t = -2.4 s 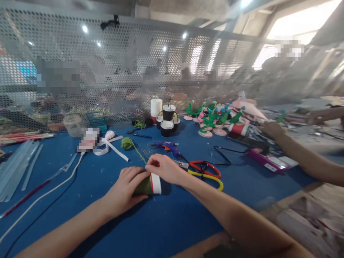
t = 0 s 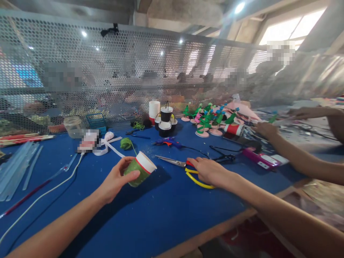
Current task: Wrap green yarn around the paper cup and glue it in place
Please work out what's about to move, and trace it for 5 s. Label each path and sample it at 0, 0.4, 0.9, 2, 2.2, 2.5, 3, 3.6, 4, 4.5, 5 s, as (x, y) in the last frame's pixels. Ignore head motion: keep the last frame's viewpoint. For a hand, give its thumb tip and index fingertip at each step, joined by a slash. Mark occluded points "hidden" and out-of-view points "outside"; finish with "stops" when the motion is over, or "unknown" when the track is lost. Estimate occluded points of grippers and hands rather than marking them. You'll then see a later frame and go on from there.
paper cup wrapped in green yarn: (140, 170) (138, 166) (134, 163) (129, 162) (129, 161) (129, 160) (131, 163) stops
scissors with red and yellow handles: (187, 166) (186, 168) (171, 150) (162, 168) (162, 167) (161, 167) (161, 167) (161, 169) stops
left hand: (140, 170)/(138, 161) (135, 163)/(135, 159) (132, 161)/(132, 156) (132, 160)/(127, 155) (132, 160)/(126, 155) (131, 160)/(125, 155) (135, 165)/(127, 158) (136, 166)/(127, 157) (127, 157)/(126, 155) (136, 165)/(132, 158) (137, 167)/(130, 157)
right hand: (201, 171)/(188, 161) (188, 173)/(181, 161) (168, 164)/(162, 145) (157, 177)/(159, 166) (156, 176)/(159, 167) (156, 176)/(160, 170) (156, 185)/(158, 167) (156, 177)/(161, 173) (156, 177)/(163, 174) (156, 183)/(159, 169) (155, 181)/(162, 174)

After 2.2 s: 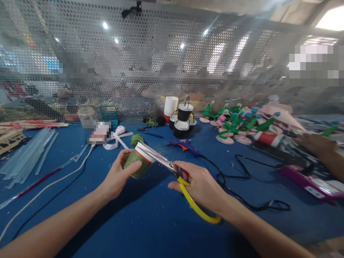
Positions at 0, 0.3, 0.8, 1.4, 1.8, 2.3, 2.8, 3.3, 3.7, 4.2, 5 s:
left hand: (142, 160)/(136, 153) (141, 160)/(135, 152) (145, 166)/(137, 156) (146, 167)/(137, 154) (137, 156)/(136, 153) (146, 167)/(143, 157) (147, 169)/(139, 155) (141, 161)/(140, 154) (148, 169)/(144, 158) (148, 169)/(141, 154) (148, 169)/(145, 157)
right hand: (168, 182)/(172, 172) (168, 182)/(173, 176) (167, 191)/(171, 171) (168, 183)/(174, 179) (168, 183)/(176, 180) (167, 190)/(173, 174) (166, 187)/(175, 180) (167, 185)/(176, 180) (166, 192)/(172, 175) (166, 186)/(175, 181) (166, 189)/(174, 180)

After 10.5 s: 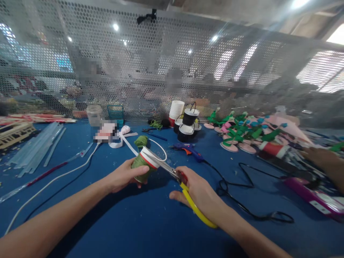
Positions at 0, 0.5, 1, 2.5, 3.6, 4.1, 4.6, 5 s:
thin white paper rim strip: (164, 151) (162, 157) (164, 147) (162, 156) (158, 157) (161, 157) (159, 159) (160, 167)
left hand: (151, 167)/(151, 166) (151, 166)/(149, 162) (150, 162)/(150, 164) (152, 167)/(151, 163) (151, 169)/(151, 163) (153, 172)/(151, 168) (153, 172)/(149, 162) (149, 171)/(147, 157)
right hand: (168, 192)/(175, 178) (169, 187)/(176, 185) (168, 190)/(176, 180) (168, 187)/(177, 185) (168, 189)/(177, 185) (167, 192)/(176, 183) (168, 189)/(177, 186) (174, 182)/(179, 177)

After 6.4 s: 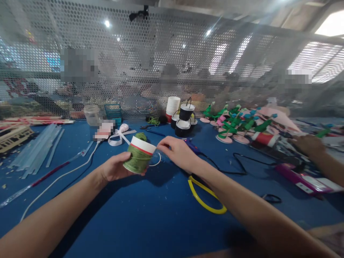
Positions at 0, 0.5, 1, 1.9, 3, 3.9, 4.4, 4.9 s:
paper cup wrapped in green yarn: (139, 156) (132, 144) (143, 158) (155, 159) (151, 155) (152, 169) (152, 172) (154, 172)
thin white paper rim strip: (159, 160) (162, 148) hidden hidden hidden hidden hidden hidden
left hand: (131, 154)/(148, 156) (127, 142)/(139, 143) (139, 159)/(150, 158) (155, 176)/(150, 150) (151, 158)/(149, 148) (151, 179)/(152, 161) (151, 178)/(154, 163) (152, 178)/(151, 163)
right hand: (159, 148)/(158, 151) (169, 150)/(169, 154) (211, 132)/(197, 135) (162, 158)/(162, 162) (162, 164)/(160, 164) (187, 139)/(189, 141) (188, 143)/(189, 138) (180, 150)/(180, 154)

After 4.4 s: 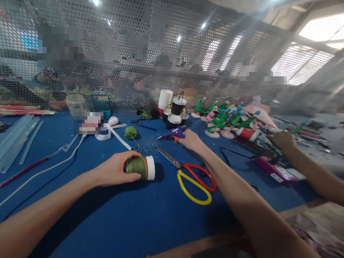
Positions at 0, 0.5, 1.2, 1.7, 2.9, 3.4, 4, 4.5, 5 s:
paper cup wrapped in green yarn: (141, 168) (142, 168) (145, 164) (144, 163) (141, 162) stops
blue hot glue gun with black cord: (176, 134) (174, 135) (190, 100) (180, 126) (177, 156) (177, 158) (179, 157) stops
left hand: (139, 175)/(143, 159) (140, 174)/(140, 159) (142, 168)/(146, 156) (141, 167)/(143, 157) (137, 172)/(141, 154) (137, 169)/(141, 154) (136, 168)/(142, 154) (136, 167)/(144, 157) (135, 165)/(145, 159)
right hand: (178, 138)/(179, 134) (169, 145)/(169, 149) (177, 111)/(176, 112) (170, 137)/(170, 138) (169, 167)/(172, 170) (170, 168)/(174, 172) (171, 166)/(171, 167) (171, 164)/(179, 170) (172, 164)/(184, 172)

